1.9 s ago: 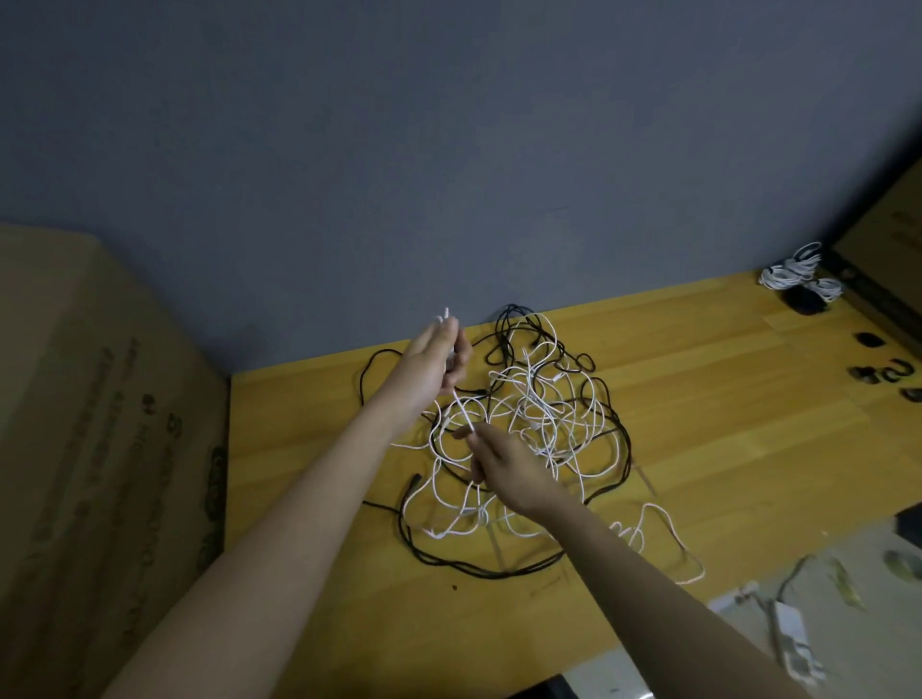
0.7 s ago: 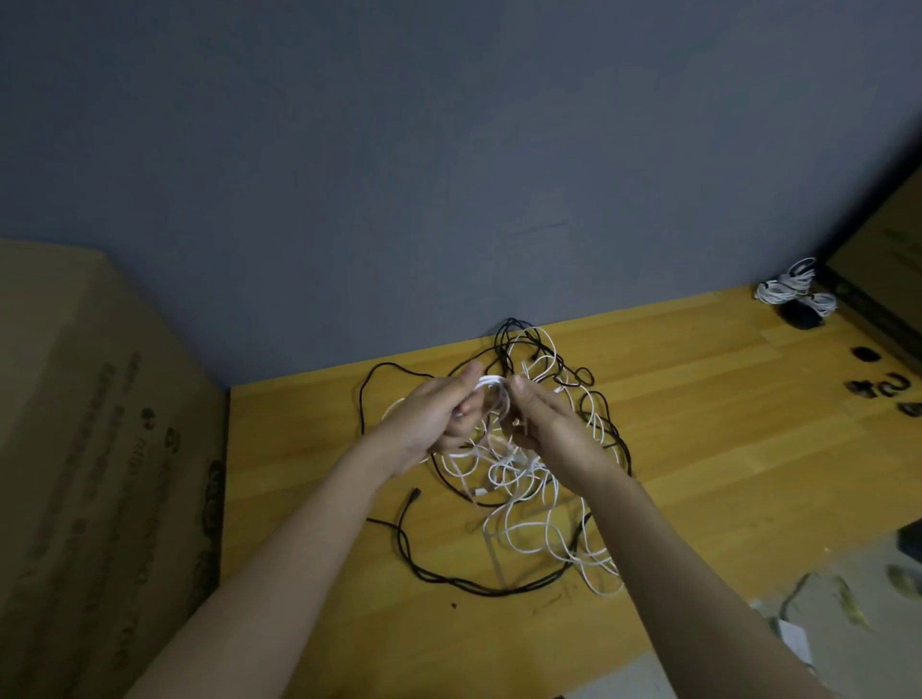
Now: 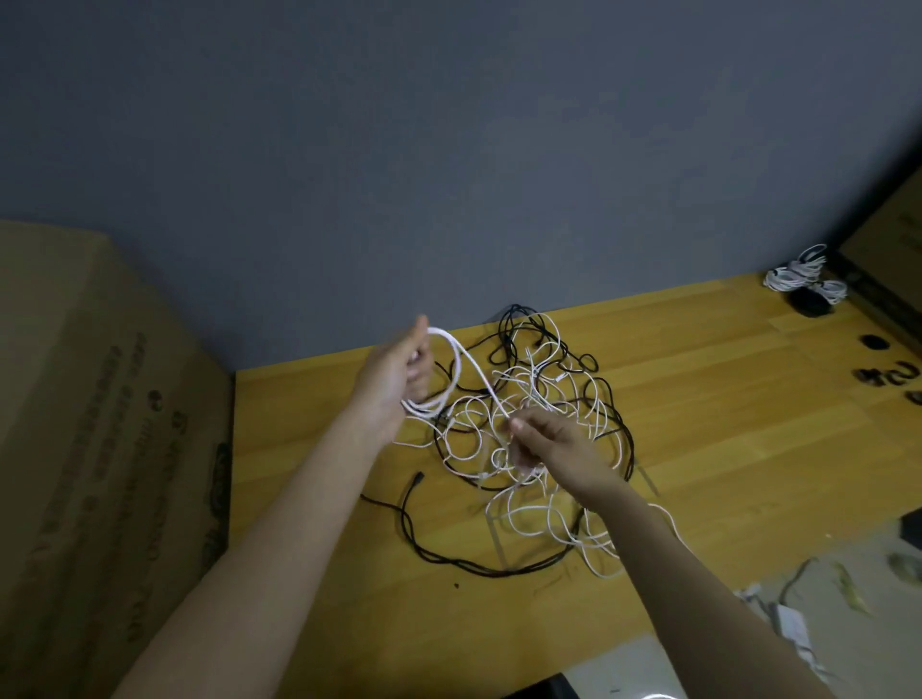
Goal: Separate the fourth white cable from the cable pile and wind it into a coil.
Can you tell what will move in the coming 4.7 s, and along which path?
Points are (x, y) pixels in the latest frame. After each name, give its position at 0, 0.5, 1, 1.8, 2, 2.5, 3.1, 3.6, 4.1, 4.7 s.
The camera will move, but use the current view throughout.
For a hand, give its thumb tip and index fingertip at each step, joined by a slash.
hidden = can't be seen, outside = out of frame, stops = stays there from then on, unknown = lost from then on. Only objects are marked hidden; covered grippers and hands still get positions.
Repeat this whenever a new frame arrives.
white cable: (444, 372) (452, 348) (454, 377) (456, 348) (452, 330) (463, 338) (443, 372) (452, 393) (411, 333) (439, 301)
left hand: (423, 319)/(422, 354) (425, 304)/(432, 344) (483, 388)/(474, 396) (468, 339)/(465, 373) (440, 302)/(443, 345) (460, 318)/(463, 357) (472, 392)/(461, 387) (475, 403)/(460, 416) (433, 332)/(408, 358) (457, 291)/(450, 330)
right hand: (515, 420)/(500, 431) (512, 413)/(511, 414) (497, 433)/(476, 424) (489, 411)/(498, 366) (494, 396)/(483, 417) (470, 379)/(465, 400) (462, 449)/(463, 444) (521, 403)/(514, 406) (566, 385)/(565, 373) (531, 312)/(521, 322)

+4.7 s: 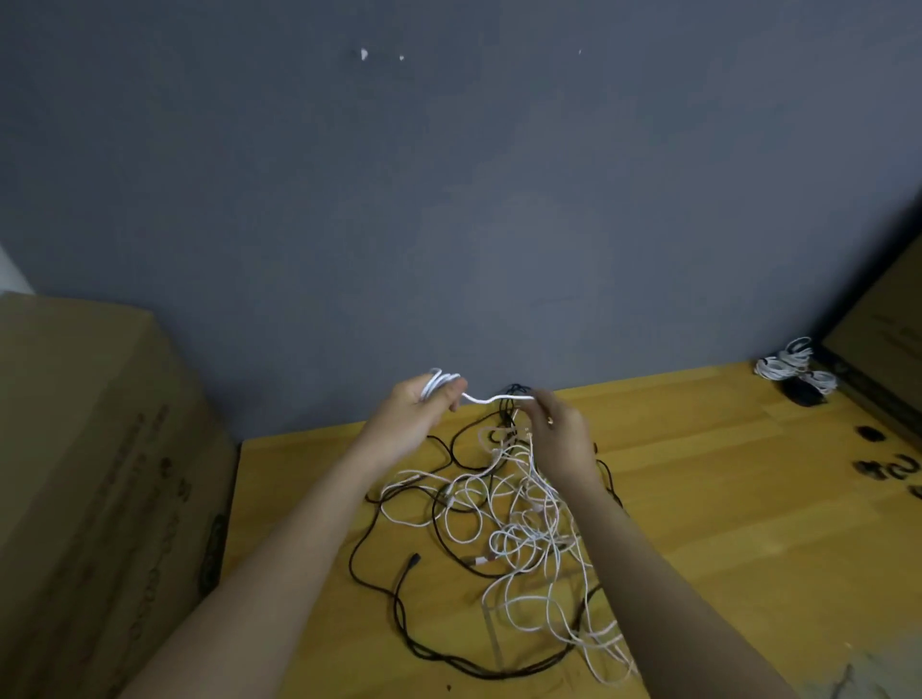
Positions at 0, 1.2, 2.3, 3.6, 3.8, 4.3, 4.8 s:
white cable: (444, 383) (357, 313) (226, 411) (591, 387) (579, 378) (619, 458) (607, 397)
left hand: (460, 376)/(452, 411) (395, 323)/(386, 335) (224, 408)/(201, 445) (598, 357)/(592, 389) (605, 368)/(604, 369) (664, 480)/(611, 447) (624, 397)/(598, 409)
right hand: (528, 396)/(519, 405) (381, 435)/(385, 464) (486, 451)/(474, 463) (609, 472)/(601, 455) (601, 523)/(580, 463) (676, 456)/(666, 449) (702, 399)/(700, 379)

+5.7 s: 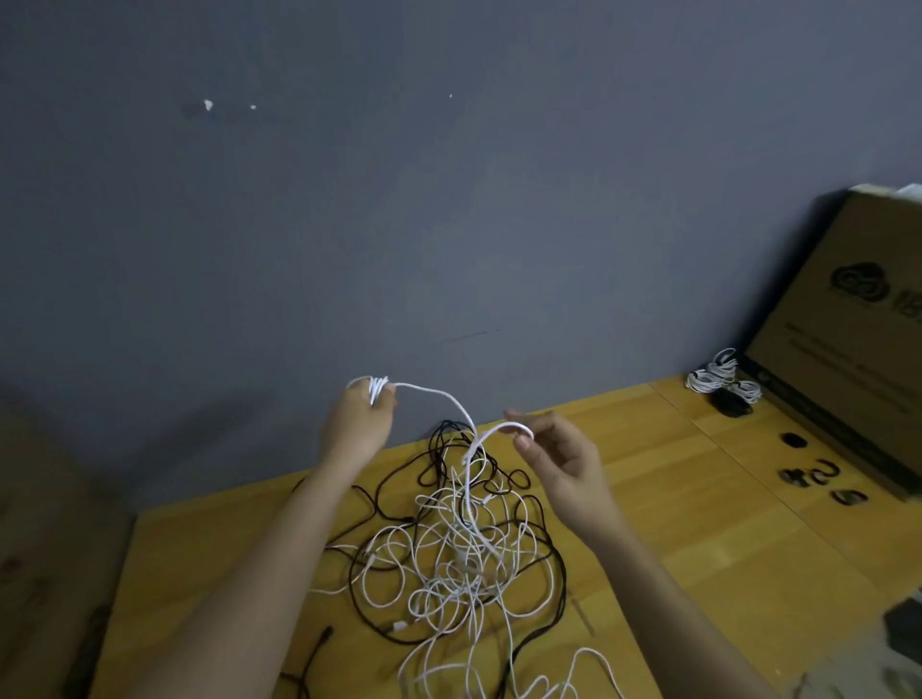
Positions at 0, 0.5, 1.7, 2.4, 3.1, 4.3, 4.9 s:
white cable: (379, 389) (357, 358) (499, 473) (495, 466) (559, 438) (559, 504) (549, 459)
left hand: (385, 382)/(388, 405) (363, 350)/(363, 369) (521, 490)/(503, 497) (534, 481)/(491, 488) (564, 407)/(550, 457) (591, 516)/(559, 535) (568, 465)/(562, 487)
right hand: (512, 438)/(511, 443) (501, 519)/(511, 528) (555, 474)/(548, 487) (552, 477)/(543, 443) (547, 470)/(533, 485) (605, 496)/(593, 509) (571, 559)/(553, 543)

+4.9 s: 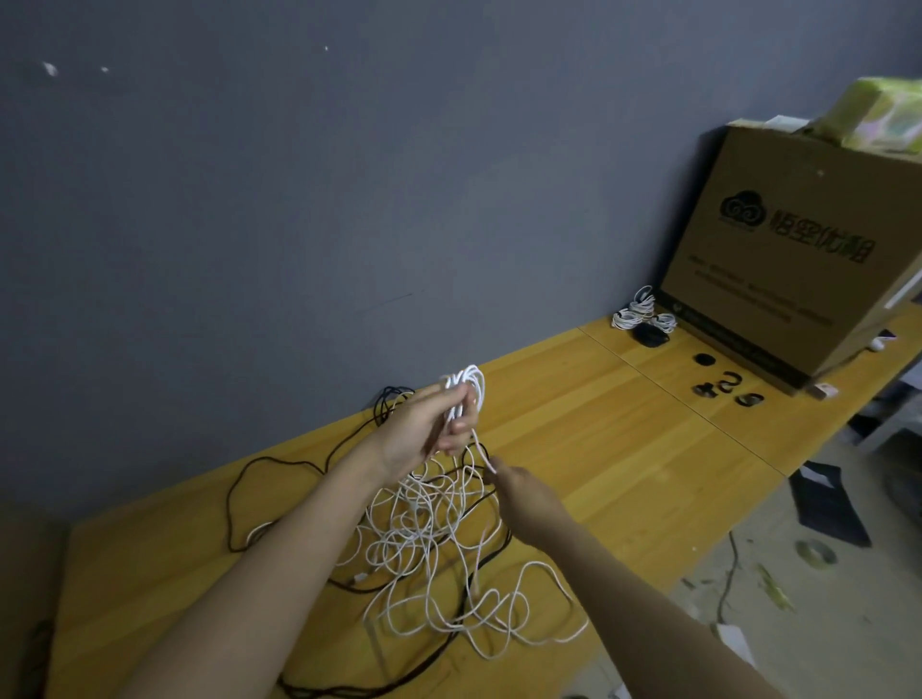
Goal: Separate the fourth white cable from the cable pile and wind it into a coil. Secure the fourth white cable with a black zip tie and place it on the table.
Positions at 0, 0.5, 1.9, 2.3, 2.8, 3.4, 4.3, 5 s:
white cable: (465, 392) (416, 441) (460, 422) (467, 433) (469, 428) (477, 405) (600, 387) (719, 373)
left hand: (473, 388)/(468, 407) (448, 450)/(421, 473) (441, 373)/(430, 429) (466, 386)/(447, 443) (460, 384)/(461, 422) (456, 366)/(455, 405) (582, 366)/(602, 381) (710, 348)/(707, 362)
right hand: (501, 480)/(485, 471) (491, 473)/(485, 469) (472, 450)/(483, 406) (466, 442)/(447, 437) (476, 426)/(461, 415) (482, 387)/(474, 370) (611, 367)/(600, 373) (725, 348)/(703, 357)

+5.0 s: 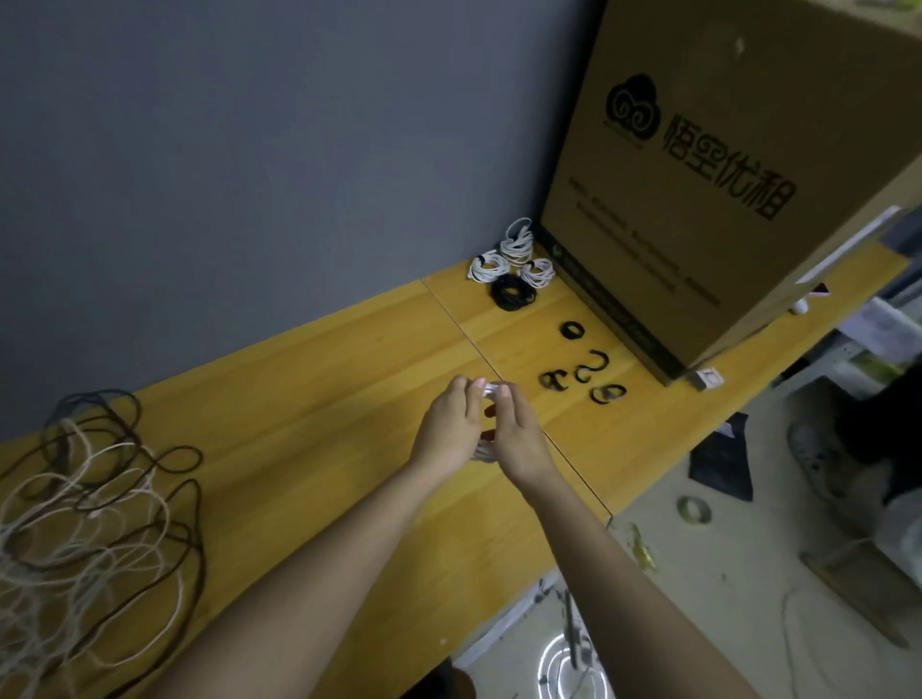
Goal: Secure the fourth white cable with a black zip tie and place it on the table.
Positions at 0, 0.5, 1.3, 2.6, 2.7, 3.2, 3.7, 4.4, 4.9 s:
white cable: (488, 421) (556, 360) (583, 380) (552, 397) (553, 396) (554, 386) (554, 381) (552, 345) (521, 364)
black cable tie: (553, 380) (553, 379) (553, 376) (532, 370) (530, 366) (517, 364) (522, 355) (516, 334) (509, 346)
left hand: (480, 379)/(480, 398) (553, 340)/(546, 353) (543, 353)/(545, 365) (524, 360)/(524, 355) (521, 357)/(521, 354) (514, 350)/(514, 351) (538, 349)/(538, 350) (532, 326)/(532, 328) (514, 346)/(518, 335)
right hand: (501, 383)/(477, 388) (564, 338)/(556, 353) (588, 358)/(582, 365) (547, 374)/(540, 376) (549, 372)/(542, 372) (551, 362)/(542, 367) (548, 362)/(538, 358) (543, 319)/(540, 330) (526, 328)/(506, 320)

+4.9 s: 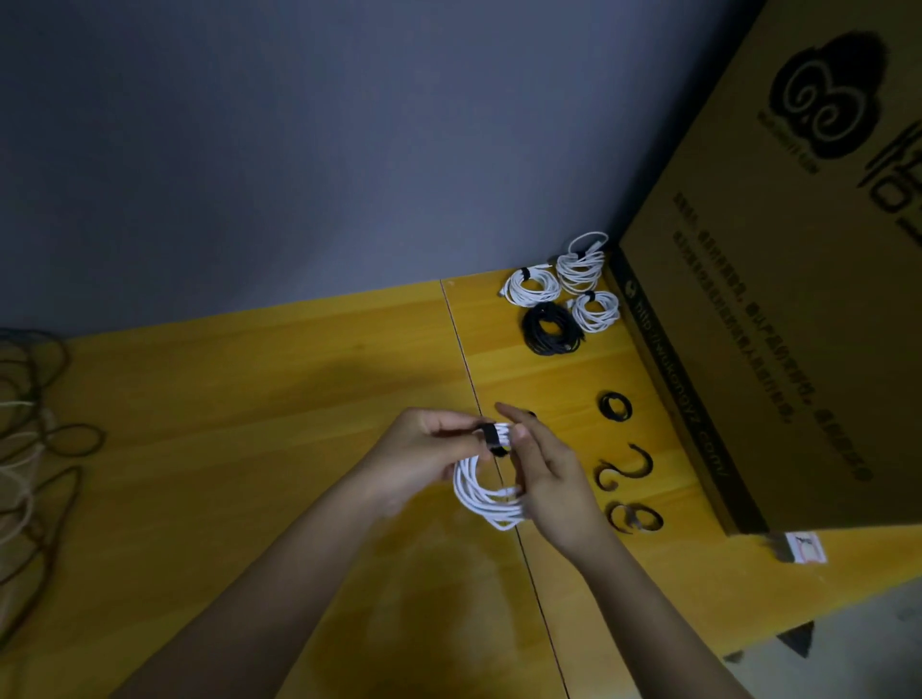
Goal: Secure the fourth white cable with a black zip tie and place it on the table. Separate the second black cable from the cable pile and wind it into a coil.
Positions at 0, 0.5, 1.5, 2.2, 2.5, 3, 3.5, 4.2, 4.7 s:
white cable: (491, 478) (443, 471) (478, 497) (482, 499) (461, 487) (471, 443) (483, 421) (501, 330) (472, 290)
black cable tie: (491, 435) (436, 428) (487, 434) (484, 445) (464, 445) (468, 402) (487, 374) (492, 302) (465, 274)
left hand: (490, 447)/(502, 431) (434, 425)/(447, 427) (480, 451)/(486, 409) (480, 450)/(481, 459) (459, 432)/(470, 425) (465, 413)/(452, 395) (495, 390)/(491, 370) (498, 304)/(495, 301) (448, 291)/(445, 288)
right hand: (518, 424)/(496, 398) (447, 437)/(443, 435) (489, 422)/(491, 443) (491, 444)/(480, 444) (489, 445)/(464, 428) (484, 395)/(470, 388) (500, 377)/(491, 383) (512, 325)/(512, 306) (474, 279)/(488, 259)

